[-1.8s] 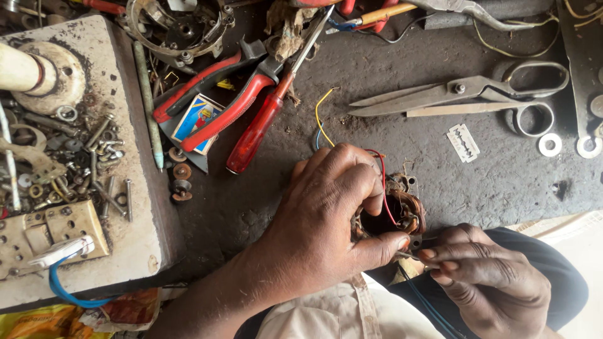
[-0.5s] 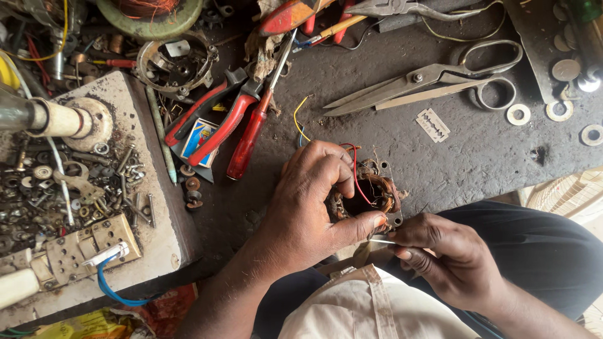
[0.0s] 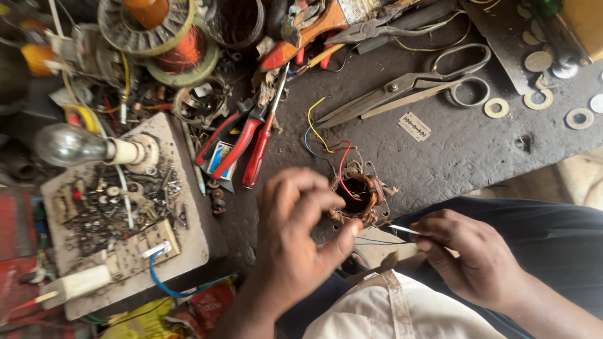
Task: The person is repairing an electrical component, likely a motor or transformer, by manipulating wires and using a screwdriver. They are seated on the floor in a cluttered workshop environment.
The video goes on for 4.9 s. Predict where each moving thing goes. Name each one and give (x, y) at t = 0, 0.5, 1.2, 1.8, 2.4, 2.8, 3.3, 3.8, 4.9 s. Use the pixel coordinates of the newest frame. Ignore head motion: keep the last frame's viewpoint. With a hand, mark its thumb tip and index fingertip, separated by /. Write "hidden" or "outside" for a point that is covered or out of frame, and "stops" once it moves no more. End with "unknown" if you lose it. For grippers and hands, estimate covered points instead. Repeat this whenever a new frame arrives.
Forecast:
copper-wound motor stator with coloured leads: (355, 196) (355, 196) (350, 180) (351, 182) (341, 185) stops
small orange-handled screwdriver: (419, 234) (425, 229) (370, 192) (371, 190) (366, 190) (371, 192) (371, 192) (370, 192) (386, 240)
left hand: (359, 226)/(334, 203) (358, 218)/(351, 210) (349, 213)/(344, 210) (356, 216)/(348, 211) (348, 220)/(342, 221) (355, 218)/(349, 216) (363, 234)/(341, 228) (354, 240)/(349, 242) (350, 244)/(334, 224)
right hand: (419, 244)/(423, 229) (419, 241)/(424, 231) (363, 203)/(358, 184) (362, 202)/(356, 174) (359, 203)/(352, 174) (360, 205)/(355, 175) (363, 205)/(355, 175) (362, 206)/(353, 175) (367, 241)/(368, 231)

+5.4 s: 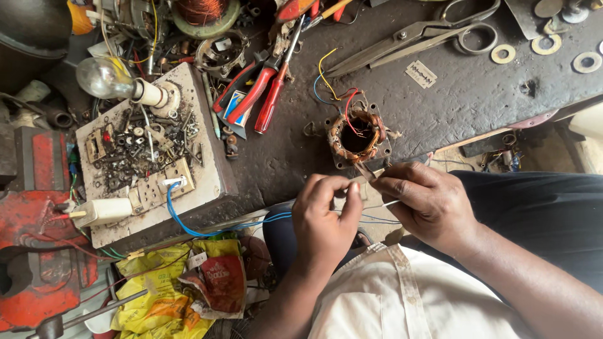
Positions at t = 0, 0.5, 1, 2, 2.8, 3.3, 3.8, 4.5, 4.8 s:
copper-wound motor stator with coloured leads: (357, 136) (357, 136) (357, 136) (357, 136) (357, 136) (357, 136) (362, 133) (369, 132) (368, 138)
small orange-handled screwdriver: (396, 202) (387, 201) (383, 203) hidden hidden (466, 163) (461, 163) (497, 149) (482, 162)
left hand: (355, 185)/(347, 185) (355, 195)/(360, 183) (352, 179)/(345, 173) (336, 173)/(328, 165) (336, 171)/(328, 163) (341, 171)/(326, 152) (359, 168)/(329, 122) (359, 167)/(332, 120) (366, 170)/(332, 115)
right hand: (384, 199)/(377, 183) (371, 202)/(364, 189) (372, 202)/(362, 191) (396, 189)/(417, 169) (411, 181)/(422, 168) (433, 162)/(441, 153) (435, 165)/(446, 151) (492, 162)/(472, 141) (476, 178)/(467, 147)

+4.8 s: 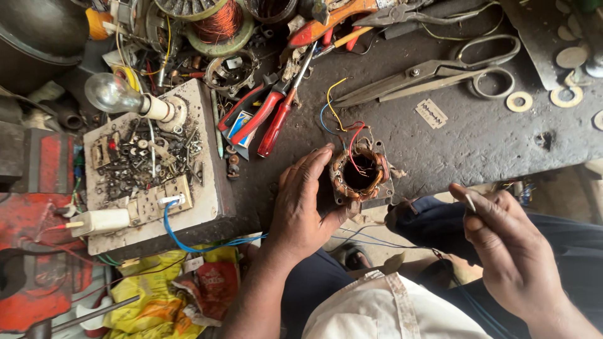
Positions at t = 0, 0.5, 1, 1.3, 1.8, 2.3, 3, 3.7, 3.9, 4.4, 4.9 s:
small orange-handled screwdriver: (473, 207) (466, 228) (530, 232) (475, 224) (437, 188) (422, 187) (420, 187) (420, 186) (421, 186) (423, 195) (416, 208)
left hand: (355, 205)/(324, 150) (340, 204)/(333, 141) (341, 201)/(331, 142) (339, 203)/(330, 143) (344, 199)/(329, 141) (345, 196)/(334, 143) (345, 197)/(335, 145) (345, 197)/(334, 143) (344, 196)/(334, 143) (340, 193)/(334, 137) (346, 199)/(338, 142)
right hand: (466, 223)/(458, 189) (474, 246)/(478, 232) (522, 256)/(525, 210) (460, 229)/(462, 218) (435, 197)/(456, 174) (421, 195)/(439, 181) (420, 194)/(438, 184) (421, 194)/(438, 179) (421, 194)/(439, 183) (421, 202)/(438, 188) (414, 219)/(428, 205)

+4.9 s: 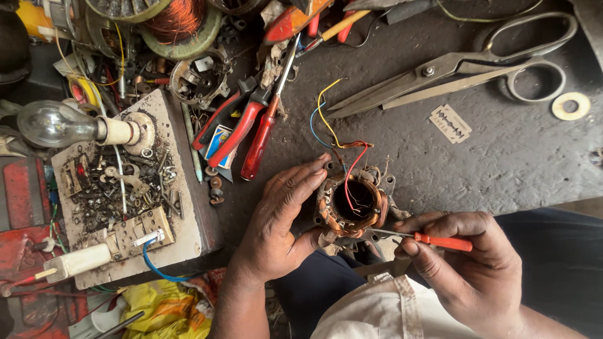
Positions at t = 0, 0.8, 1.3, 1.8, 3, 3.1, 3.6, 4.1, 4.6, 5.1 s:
small orange-handled screwdriver: (419, 237) (417, 232) (419, 234) (423, 230) (413, 263) (399, 262) (394, 270) (394, 265) (417, 259) (417, 295)
left hand: (336, 234)/(320, 171) (336, 238)/(319, 175) (334, 238)/(317, 175) (333, 235)/(317, 175) (327, 235)/(314, 179) (325, 235)/(313, 179) (325, 237)/(311, 179) (324, 238)/(309, 179) (306, 239)/(291, 198) (326, 252)/(318, 248)
right hand: (417, 250)/(434, 235) (418, 245)/(429, 227) (420, 245)/(434, 228) (424, 242)/(438, 223) (401, 248)/(392, 232) (393, 247)/(375, 228) (377, 255)/(369, 240) (377, 246)/(372, 233) (387, 241)/(384, 227) (392, 274)/(387, 262)

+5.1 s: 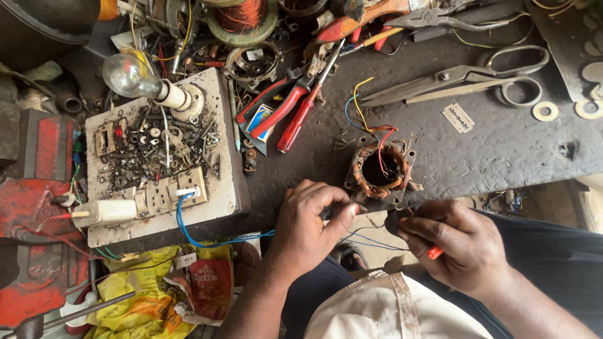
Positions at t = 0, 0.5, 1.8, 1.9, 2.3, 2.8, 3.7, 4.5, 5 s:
copper-wound motor stator with coloured leads: (381, 169) (381, 169) (383, 173) (383, 173) (383, 169) (373, 167) (377, 159) (365, 169) (376, 153)
small orange-handled screwdriver: (429, 249) (404, 254) (420, 230) (424, 228) (425, 228) hidden hidden (415, 211) (438, 191)
left hand: (353, 209)/(346, 206) (346, 198)/(336, 195) (357, 216)/(348, 212) (360, 218)/(352, 214) (359, 215)/(351, 207) (344, 201)/(333, 199) (345, 195)/(340, 187) (351, 216)/(341, 210) (369, 212)/(356, 205)
right hand: (406, 234)/(406, 219) (382, 245)/(382, 230) (402, 209)/(410, 200) (406, 207)/(410, 200) (406, 206)/(412, 197) (402, 221)/(395, 206) (403, 245)/(391, 229) (402, 199)/(399, 189) (416, 176)/(420, 177)

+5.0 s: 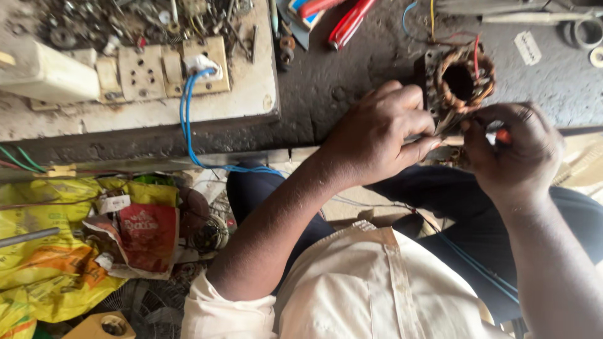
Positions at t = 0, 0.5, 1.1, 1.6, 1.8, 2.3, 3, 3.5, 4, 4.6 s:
copper-wound motor stator with coloured leads: (461, 80) (464, 94) (484, 98) (534, 83) (539, 79) (535, 80) (535, 80) (534, 80) (532, 85) (531, 87)
small orange-handled screwdriver: (498, 135) (562, 211) (550, 182) (587, 144) (575, 150) (555, 149) (567, 133) (574, 119) (580, 110) (585, 104)
left hand: (435, 145)/(419, 138) (439, 140)/(433, 52) (480, 135)/(482, 45) (521, 124)/(535, 34) (526, 120)/(544, 24) (527, 124)/(532, 33) (526, 125)/(535, 34) (523, 126)/(535, 34) (517, 129)/(542, 32) (515, 131)/(542, 37)
right hand: (472, 118)/(484, 118) (598, 209)/(567, 211) (542, 188)/(555, 185) (574, 148)/(592, 141) (560, 147)/(586, 150) (534, 143)/(568, 147) (553, 131)/(579, 130) (560, 120)/(579, 117) (571, 113)/(578, 107) (574, 108)/(581, 102)

